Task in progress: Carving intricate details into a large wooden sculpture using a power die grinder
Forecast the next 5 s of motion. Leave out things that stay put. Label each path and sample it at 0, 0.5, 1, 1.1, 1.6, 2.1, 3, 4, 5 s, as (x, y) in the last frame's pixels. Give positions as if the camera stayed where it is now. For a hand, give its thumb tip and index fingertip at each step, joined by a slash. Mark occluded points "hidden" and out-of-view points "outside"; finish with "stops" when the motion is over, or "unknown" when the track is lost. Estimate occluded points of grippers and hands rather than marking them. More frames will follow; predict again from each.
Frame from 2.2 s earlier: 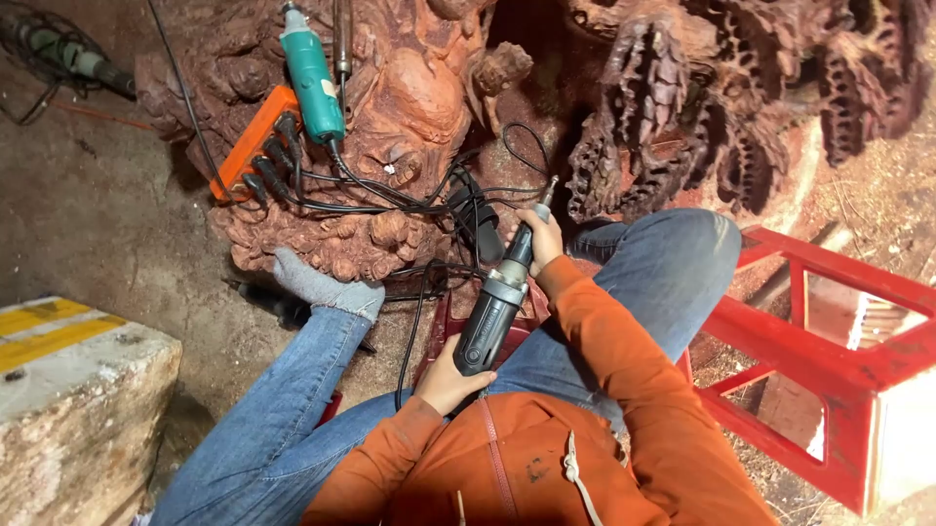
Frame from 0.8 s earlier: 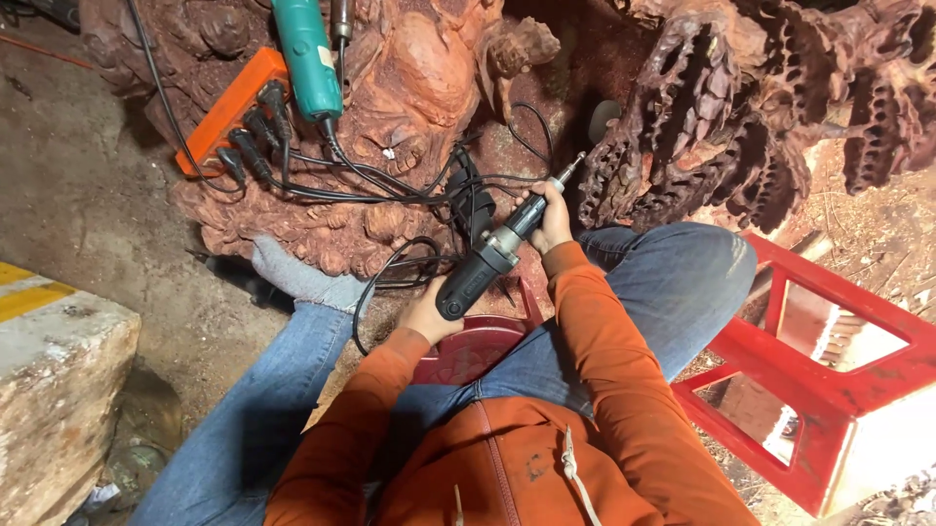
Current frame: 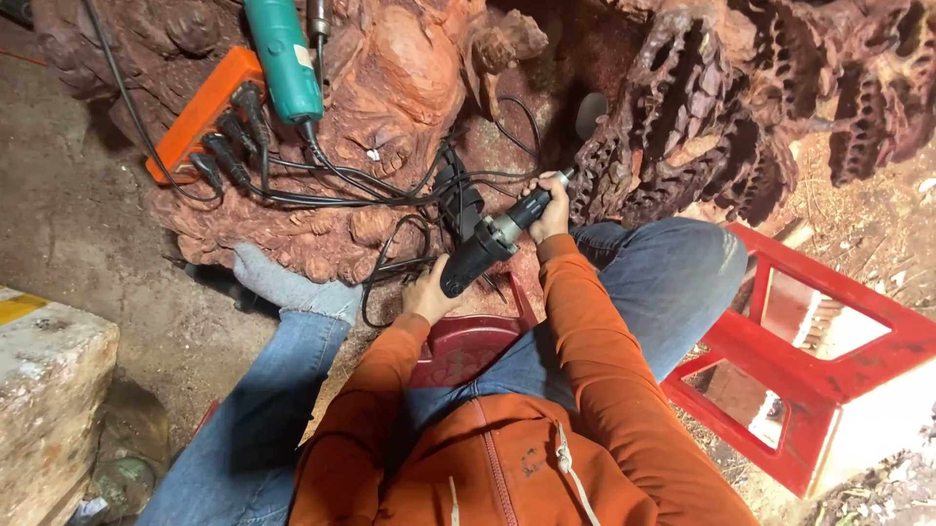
black and grey die grinder: (494, 240) (495, 243) (491, 245) (486, 245) (486, 235) (493, 222) (507, 206) (516, 190) (512, 248)
left hand: (463, 297)/(449, 257) (462, 296)/(450, 259) (457, 316)/(443, 280) (454, 323)/(437, 284) (439, 317)/(418, 268) (458, 303)/(418, 255) (491, 295)/(444, 240) (524, 283)/(460, 209) (497, 347)/(480, 261)
right hand: (542, 179)/(546, 174) (543, 184)/(546, 178) (533, 176)/(534, 176) (533, 167)/(534, 170) (549, 156)/(542, 160) (558, 135)/(550, 145) (560, 119)/(554, 127) (558, 111)/(555, 121) (561, 154)/(557, 162)

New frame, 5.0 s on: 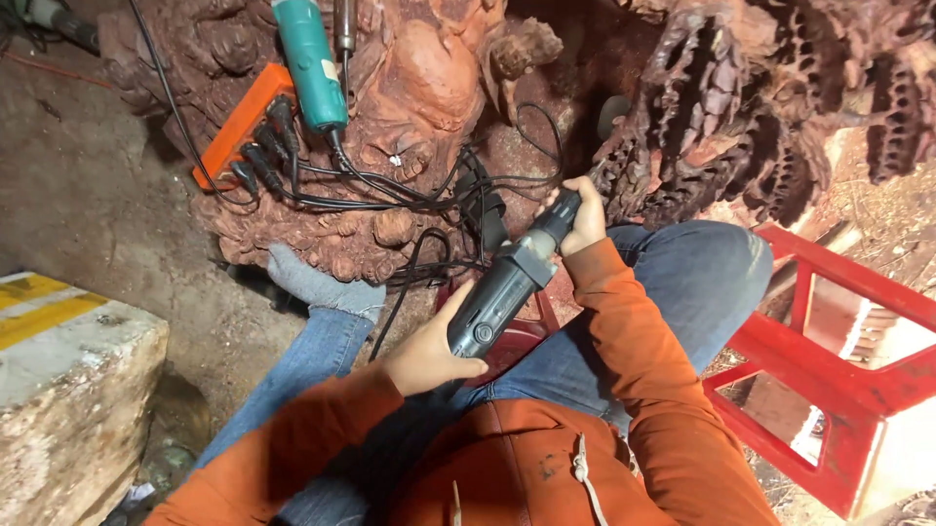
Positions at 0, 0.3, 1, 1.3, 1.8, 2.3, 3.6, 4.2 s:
black and grey die grinder: (515, 272) (515, 260) (520, 224) (524, 218) (504, 249) (475, 274) (486, 269) (484, 264)
left hand: (497, 370)/(482, 286) (497, 352)/(483, 266) (538, 314)/(505, 215) (545, 312)/(506, 206) (502, 354)/(483, 249) (458, 355)/(444, 286) (456, 346)/(445, 280) (449, 352)/(437, 280)
right hand: (562, 180)/(559, 187) (566, 169)/(563, 176) (567, 145)/(565, 156) (568, 141)/(565, 149) (558, 154)/(551, 166) (519, 188)/(519, 195) (538, 183)/(536, 189) (536, 175)/(530, 183)

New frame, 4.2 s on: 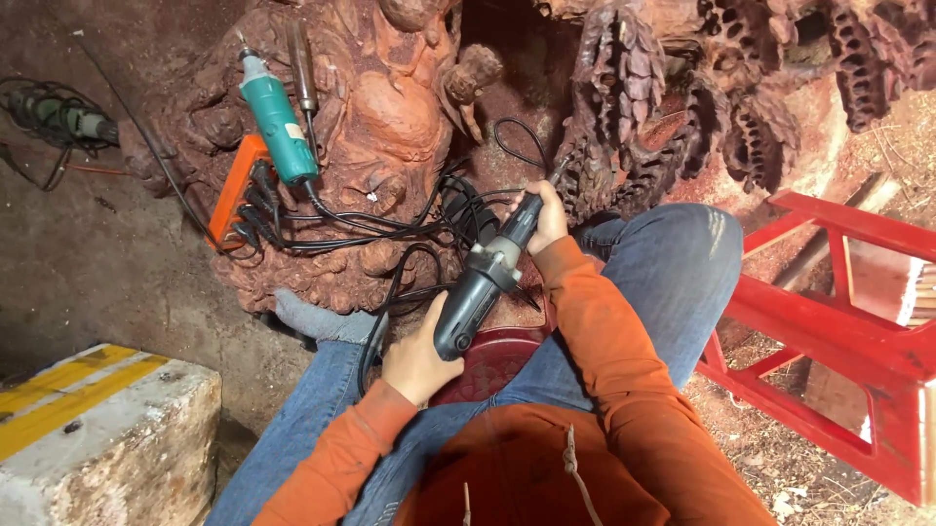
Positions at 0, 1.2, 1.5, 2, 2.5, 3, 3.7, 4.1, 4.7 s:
black and grey die grinder: (487, 273) (492, 286) (489, 273) (482, 262) (492, 269) (499, 274) (506, 280) (512, 278) (516, 279)
left hand: (460, 361)/(444, 294) (483, 371)/(459, 307) (471, 359)/(453, 294) (448, 343)/(438, 277) (475, 352)/(454, 289) (487, 359)/(463, 295) (501, 365)/(472, 304) (514, 366)/(484, 303) (519, 361)/(490, 298)

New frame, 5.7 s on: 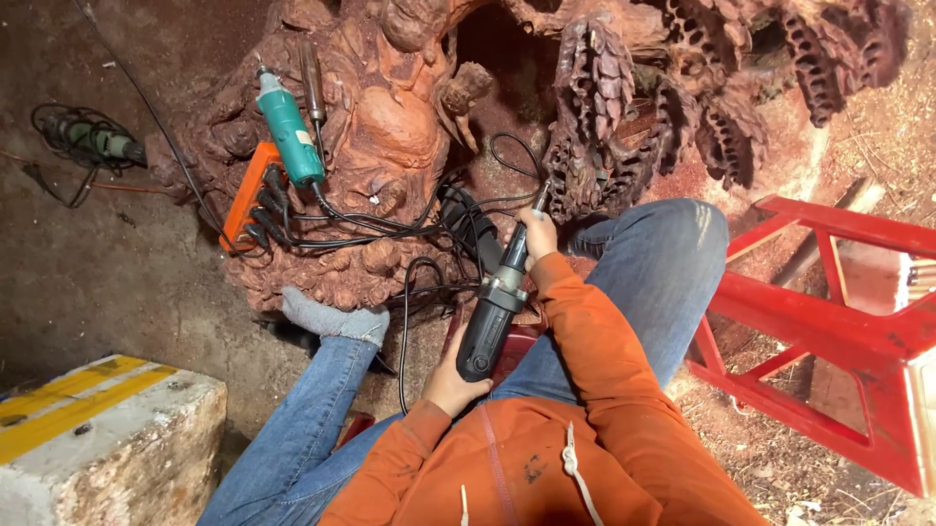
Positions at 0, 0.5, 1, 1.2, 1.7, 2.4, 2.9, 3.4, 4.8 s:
black and grey die grinder: (499, 298) (499, 298) (502, 300) (502, 302) (500, 306) (478, 346) (485, 356) (491, 346) (359, 341)
left hand: (499, 382)/(470, 321) (499, 381)/(472, 321) (502, 382)/(477, 324) (500, 383)/(474, 323) (496, 389)/(470, 327) (443, 461)/(431, 383) (415, 474)/(414, 424) (406, 436)/(440, 414) (410, 358)/(368, 327)
right hand: (512, 213)/(520, 214) (512, 214)/(520, 216) (514, 217)/(523, 217) (522, 219)/(529, 218) (519, 223)/(528, 222) (514, 245)/(504, 230) (527, 251)/(519, 239) (535, 245)/(533, 246) (415, 317)/(407, 262)

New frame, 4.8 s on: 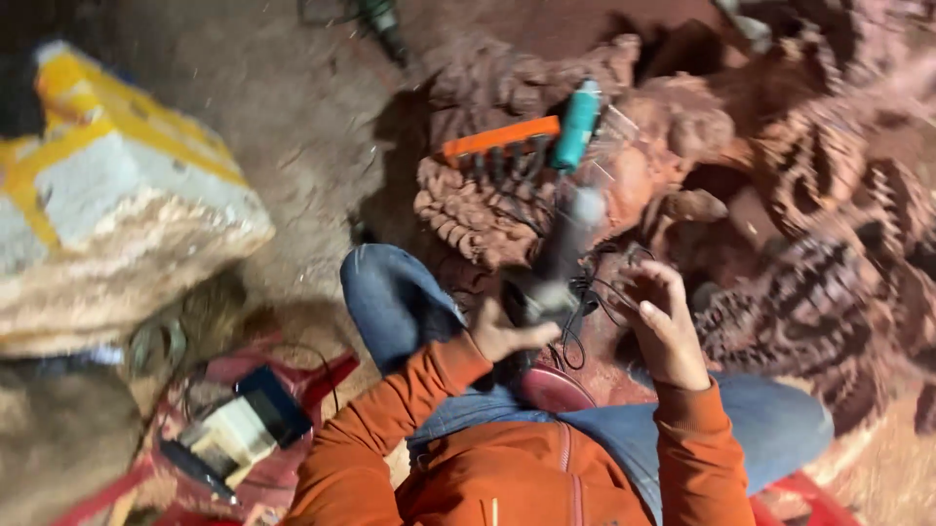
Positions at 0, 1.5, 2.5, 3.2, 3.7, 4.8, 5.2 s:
black and grey die grinder: (544, 285) (340, 171) (355, 176) (349, 180) stops
black and grey die grinder: (364, 241) (364, 241) (364, 241) (364, 270) (354, 291) (202, 367) outside
left hand: (568, 327)/(553, 281) (400, 232)/(378, 235) (410, 243)/(382, 234) (391, 293)/(369, 298) (383, 312)/(359, 310) (285, 355)/(223, 332) outside/(71, 482)
right hand: (639, 304)/(644, 264) (485, 308)/(491, 251) (524, 293)/(499, 261) (504, 287)/(494, 250) (490, 299)/(493, 245) (521, 293)/(537, 256) (528, 297)/(542, 263)

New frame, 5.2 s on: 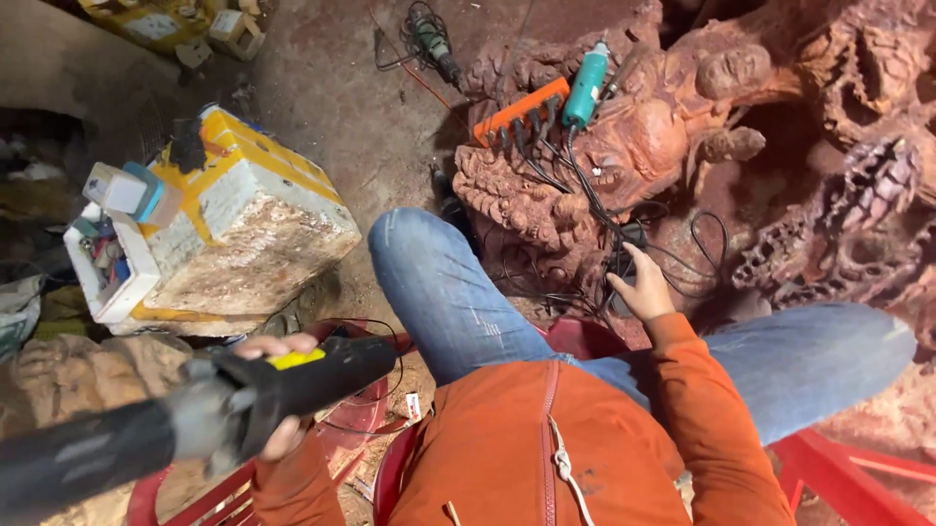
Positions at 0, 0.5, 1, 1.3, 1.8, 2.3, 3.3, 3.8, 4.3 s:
black and grey die grinder: (241, 403) (299, 408) (602, 332) (620, 327) (637, 287) (610, 298) (633, 308) (659, 299) (667, 302)
left hand: (290, 422)/(253, 353) (334, 452)/(333, 363) (575, 367)/(603, 346) (587, 347)/(599, 346) (549, 365)/(549, 340) (497, 384)/(525, 316) (539, 344)/(573, 332) (616, 341)/(625, 294) (667, 343)/(656, 291)
right hand: (612, 279)/(625, 245) (620, 281)/(635, 248) (700, 277)/(649, 226) (693, 269)/(687, 267) (732, 241)/(727, 242) (685, 256)/(679, 252) (697, 284)/(696, 284) (704, 278)/(701, 277) (713, 283)/(708, 283)

